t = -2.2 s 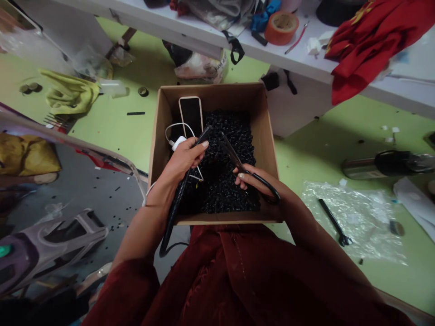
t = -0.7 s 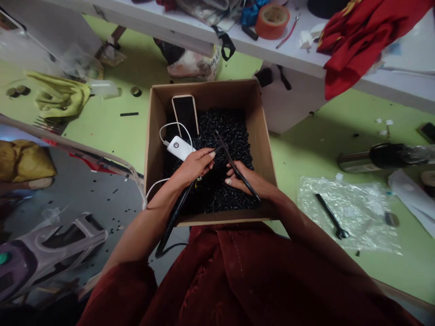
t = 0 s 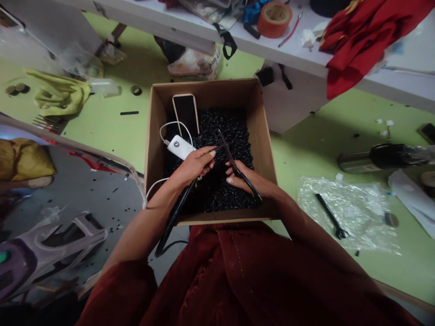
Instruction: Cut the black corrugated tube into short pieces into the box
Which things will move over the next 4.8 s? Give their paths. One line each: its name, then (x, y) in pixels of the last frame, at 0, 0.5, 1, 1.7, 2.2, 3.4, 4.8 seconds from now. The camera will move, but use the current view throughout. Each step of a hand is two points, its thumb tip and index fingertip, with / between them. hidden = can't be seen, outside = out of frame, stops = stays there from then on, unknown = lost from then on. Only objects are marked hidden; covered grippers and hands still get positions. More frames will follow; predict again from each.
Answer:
large black-handled scissors: (235, 168) (234, 167) (235, 165) (236, 169) (238, 163) (242, 159) (237, 163)
left hand: (216, 152)/(221, 148) (216, 155)/(223, 151) (217, 155)/(223, 150) (217, 157)/(222, 154) (217, 159)/(217, 163) (213, 148)/(217, 151) (217, 151)/(216, 160)
right hand: (226, 181)/(225, 167) (227, 176)/(226, 166) (236, 174)/(228, 168) (237, 176)/(231, 173) (239, 171)/(233, 167) (234, 166)/(233, 157) (230, 171)/(230, 167)

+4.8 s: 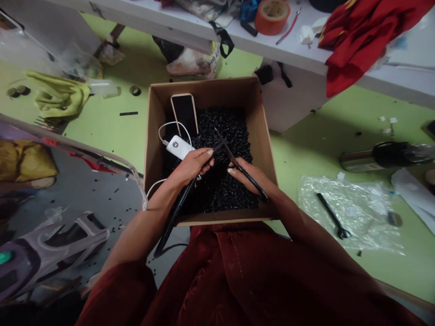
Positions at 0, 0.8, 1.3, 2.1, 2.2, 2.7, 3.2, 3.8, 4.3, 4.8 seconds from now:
black corrugated tube: (186, 192) (185, 193) (184, 196) (194, 195) (195, 195) (190, 191) (183, 190) (184, 185) (185, 188) (184, 189)
large black-handled scissors: (236, 163) (236, 166) (236, 165) (244, 157) (244, 156) (250, 153) (233, 165) (236, 161) stops
left hand: (216, 151)/(214, 161) (217, 155)/(213, 162) (215, 156)/(212, 163) (228, 174)/(234, 168) (229, 179)/(232, 166) (220, 166)/(219, 170) (212, 150)/(215, 156) (209, 144)/(212, 148) (214, 150)/(217, 153) (215, 154)/(218, 157)
right hand: (229, 171)/(229, 167) (235, 172)/(231, 170) (237, 172)/(232, 169) (234, 162)/(234, 163) (235, 161)/(235, 163) (238, 157)/(240, 158) (228, 172)/(228, 167) (228, 172)/(229, 159) (228, 171)/(230, 158) (231, 167)/(231, 162)

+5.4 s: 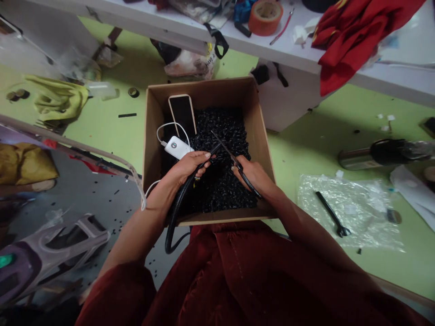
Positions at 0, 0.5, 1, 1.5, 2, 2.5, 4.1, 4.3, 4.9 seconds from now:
black corrugated tube: (182, 190) (183, 191) (185, 193) (191, 203) (219, 193) (203, 203) (178, 192) (178, 210) (204, 212)
large black-handled scissors: (236, 163) (236, 163) (240, 157) (245, 155) (264, 146) (256, 146) (246, 156) (243, 156) (243, 153)
left hand: (211, 156)/(215, 159) (213, 156)/(214, 159) (215, 156)/(212, 156) (230, 172)/(233, 168) (200, 235)/(212, 220) unknown
right hand: (235, 168)/(235, 166) (235, 168)/(236, 165) (233, 163)/(233, 163) (234, 158)/(237, 158) (250, 155)/(252, 149) (244, 154)/(249, 150) (233, 160)/(239, 157) (231, 164)/(237, 160) (232, 160)/(234, 160)

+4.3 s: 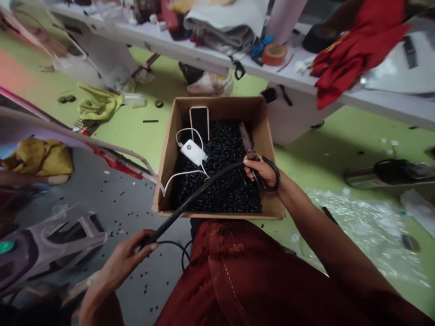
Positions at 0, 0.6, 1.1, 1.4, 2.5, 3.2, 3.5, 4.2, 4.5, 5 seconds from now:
black corrugated tube: (190, 199) (214, 202) (215, 198) (204, 193) (193, 173) (193, 180) (193, 185) stops
large black-handled scissors: (252, 157) (253, 154) (252, 153) (255, 157) (242, 148) (248, 161) (244, 162) (239, 167) stops
left hand: (158, 244)/(159, 237) (225, 178)/(235, 183) (234, 179)/(237, 179) (224, 170)/(227, 171) (218, 129)/(224, 142) (223, 139)/(225, 145) (224, 144)/(227, 148) (225, 149)/(229, 145) stops
right hand: (242, 162)/(246, 161) (243, 159)/(243, 161) (243, 155)/(245, 162) (244, 161)/(248, 163) (233, 152)/(235, 158) (235, 161)/(240, 154) (231, 166)/(237, 158) (229, 168)/(231, 162) (233, 170)/(232, 165) (236, 172)/(233, 168)

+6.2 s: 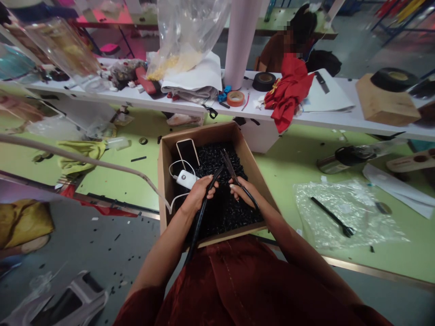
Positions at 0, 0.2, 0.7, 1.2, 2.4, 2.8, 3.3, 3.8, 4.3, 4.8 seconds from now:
black corrugated tube: (202, 210) (202, 213) (201, 214) (200, 215) (199, 217) (199, 218) (198, 218) (198, 218) (198, 220) (202, 212)
right hand: (231, 186)/(229, 184) (228, 192)/(226, 196) (231, 186)/(228, 183) (227, 194)/(224, 187) (228, 192)/(226, 186) (227, 193)/(226, 187) (232, 190)/(230, 186) (234, 191)/(231, 190) (235, 190)/(232, 191) (232, 182)/(234, 186)

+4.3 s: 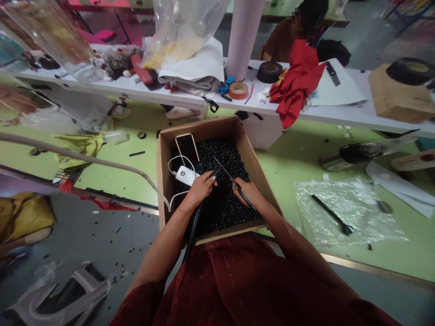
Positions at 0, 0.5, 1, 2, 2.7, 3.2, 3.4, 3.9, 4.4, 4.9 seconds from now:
black corrugated tube: (196, 217) (201, 209) (213, 216) hidden (197, 216) (192, 217) (192, 216) (192, 217) (195, 212) (196, 208)
large black-handled scissors: (235, 184) (240, 176) (247, 173) (238, 176) (234, 180) (234, 181) (235, 181) (235, 183) (238, 176) (241, 174)
left hand: (217, 177)/(220, 177) (217, 179)/(220, 171) (232, 188)/(235, 192) unknown
right hand: (235, 187)/(232, 188) (232, 179)/(234, 183) (238, 175)/(240, 175) (232, 182)/(232, 182) (228, 188)/(228, 182) (228, 187)/(229, 184) (230, 186)/(230, 185) (233, 188)/(231, 188) (234, 184)/(234, 183) (234, 181)/(234, 181)

